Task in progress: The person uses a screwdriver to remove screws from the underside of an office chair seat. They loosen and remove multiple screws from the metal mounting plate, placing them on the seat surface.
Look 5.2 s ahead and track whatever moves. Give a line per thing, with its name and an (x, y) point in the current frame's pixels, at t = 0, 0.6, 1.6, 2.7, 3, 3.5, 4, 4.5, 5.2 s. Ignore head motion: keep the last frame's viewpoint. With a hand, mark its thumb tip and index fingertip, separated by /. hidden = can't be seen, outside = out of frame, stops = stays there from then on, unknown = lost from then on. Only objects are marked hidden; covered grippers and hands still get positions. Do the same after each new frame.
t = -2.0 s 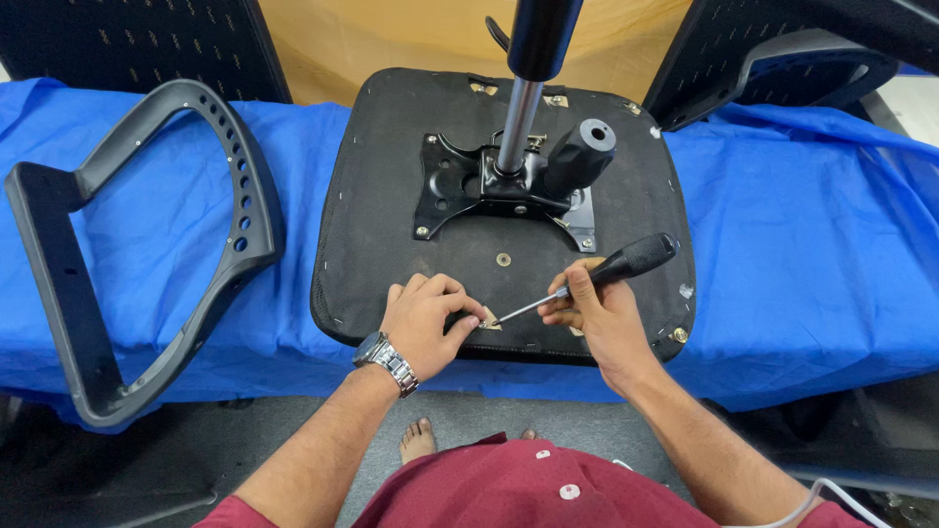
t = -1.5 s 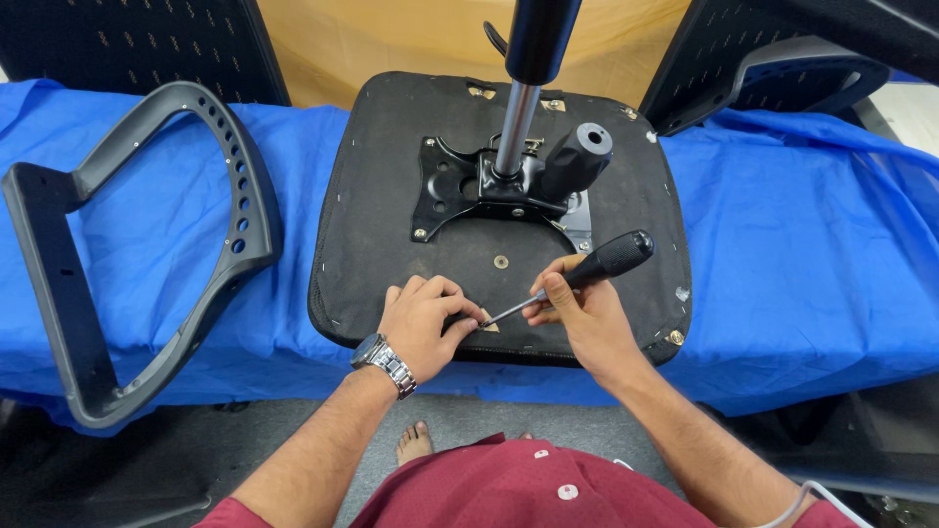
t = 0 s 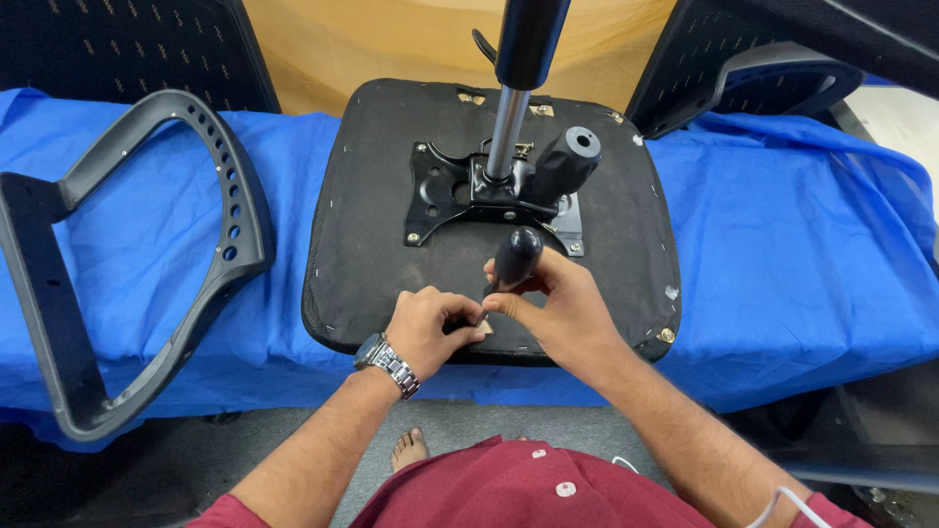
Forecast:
right hand: (486, 304)/(491, 267) (486, 301)/(493, 262) (477, 295)/(490, 266) (485, 300)/(486, 257) (484, 301)/(493, 261) (484, 296)/(491, 266) (489, 293)/(496, 246) (485, 296)/(496, 246) (477, 299)/(500, 264)

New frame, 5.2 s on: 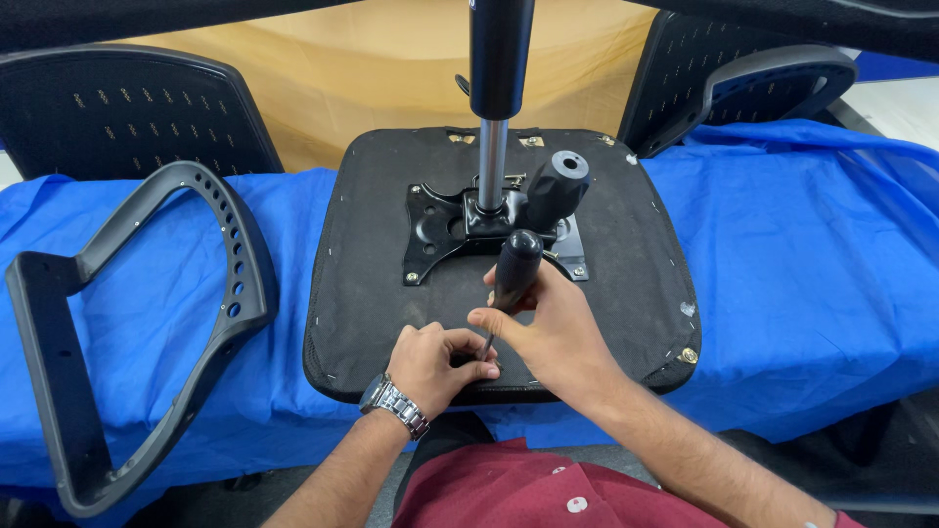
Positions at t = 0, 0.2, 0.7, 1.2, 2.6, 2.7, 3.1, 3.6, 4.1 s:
black-handled screwdriver: (511, 283) (500, 277) (496, 277) (496, 279) (490, 287) (492, 286) (499, 285) stops
right hand: (473, 319)/(494, 281) (481, 308)/(487, 260) (472, 319)/(483, 273) (474, 321)/(494, 283) (469, 328)/(480, 289) (475, 326)/(480, 293) (474, 324)/(483, 287) (478, 323)/(487, 285) (484, 316)/(489, 279)

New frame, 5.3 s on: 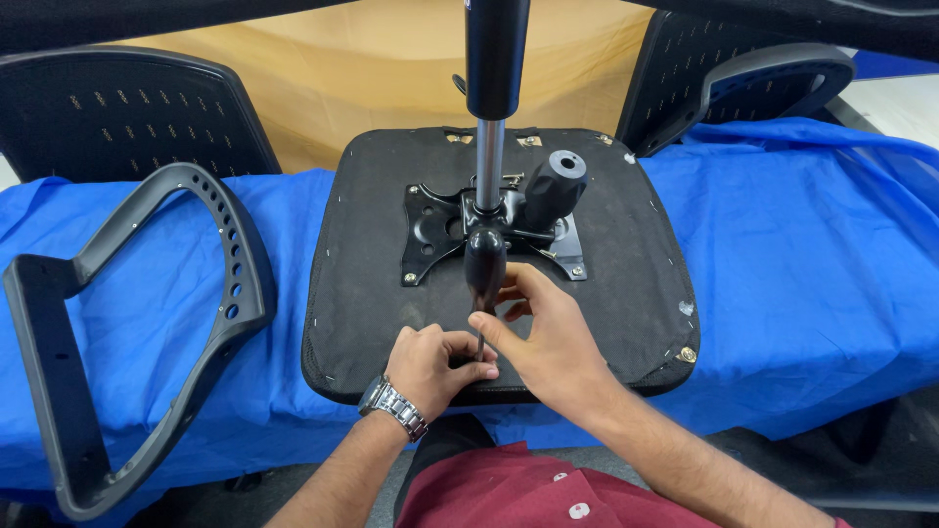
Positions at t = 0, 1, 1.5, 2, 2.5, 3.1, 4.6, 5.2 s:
right hand: (476, 320)/(483, 286) (483, 318)/(481, 283) (489, 317)/(481, 287) (467, 331)/(477, 294) (465, 327)/(478, 294) (472, 322)/(478, 276) (478, 316)/(486, 258) (486, 319)/(488, 272)

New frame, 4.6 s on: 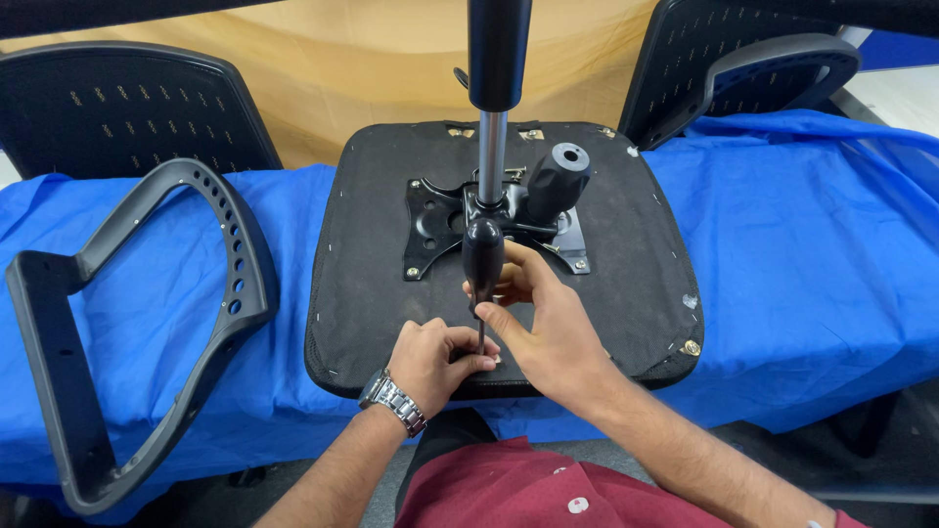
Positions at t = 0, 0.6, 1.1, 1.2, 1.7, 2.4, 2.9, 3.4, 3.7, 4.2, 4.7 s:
right hand: (477, 308)/(484, 250) (484, 312)/(486, 264) (484, 314)/(481, 263) (470, 316)/(480, 275) (470, 318)/(482, 288) (480, 310)/(478, 272) (477, 316)/(477, 269) (475, 307)/(480, 274) (468, 320)/(484, 283) stops

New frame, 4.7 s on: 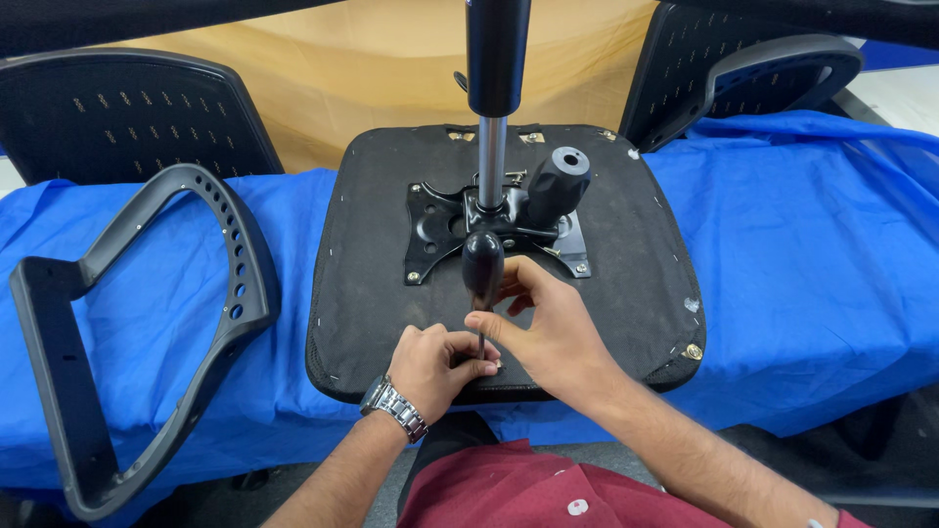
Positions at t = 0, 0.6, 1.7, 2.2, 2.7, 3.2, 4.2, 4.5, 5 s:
right hand: (470, 322)/(481, 288) (472, 323)/(482, 291) (469, 325)/(485, 293) (471, 321)/(489, 291) (475, 316)/(490, 281) (482, 311)/(491, 283) (487, 305)/(487, 268) (491, 306)/(487, 267) (481, 310)/(489, 283)

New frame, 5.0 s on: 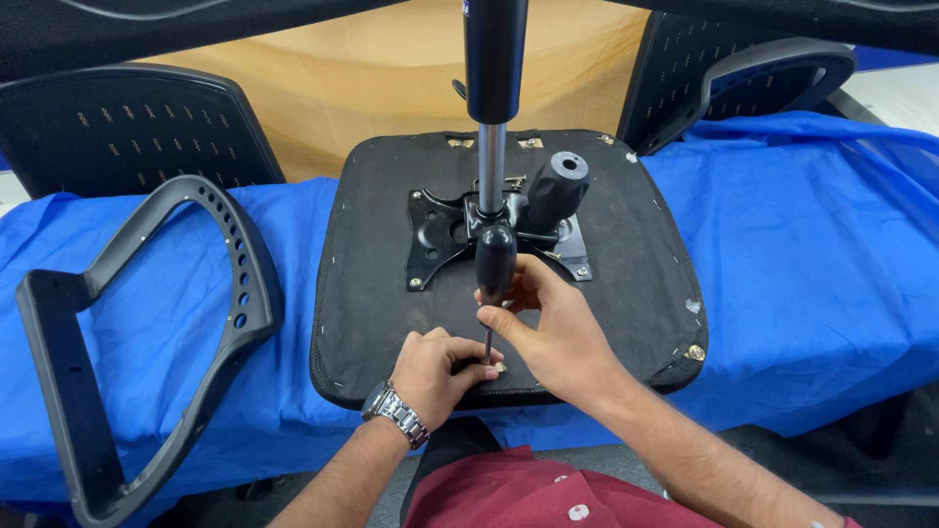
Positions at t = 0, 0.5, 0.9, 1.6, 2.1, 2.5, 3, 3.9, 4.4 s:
black-handled screwdriver: (493, 279) (494, 279) (496, 286) (510, 287) (510, 282) (504, 279) (497, 285) (494, 294) (488, 291)
right hand: (480, 315)/(488, 287) (480, 319)/(487, 287) (479, 320)/(491, 291) (483, 321)/(490, 273) (487, 314)/(491, 260) (489, 315)/(504, 284) (479, 321)/(490, 292) (484, 334)/(475, 283) (480, 328)/(476, 299)

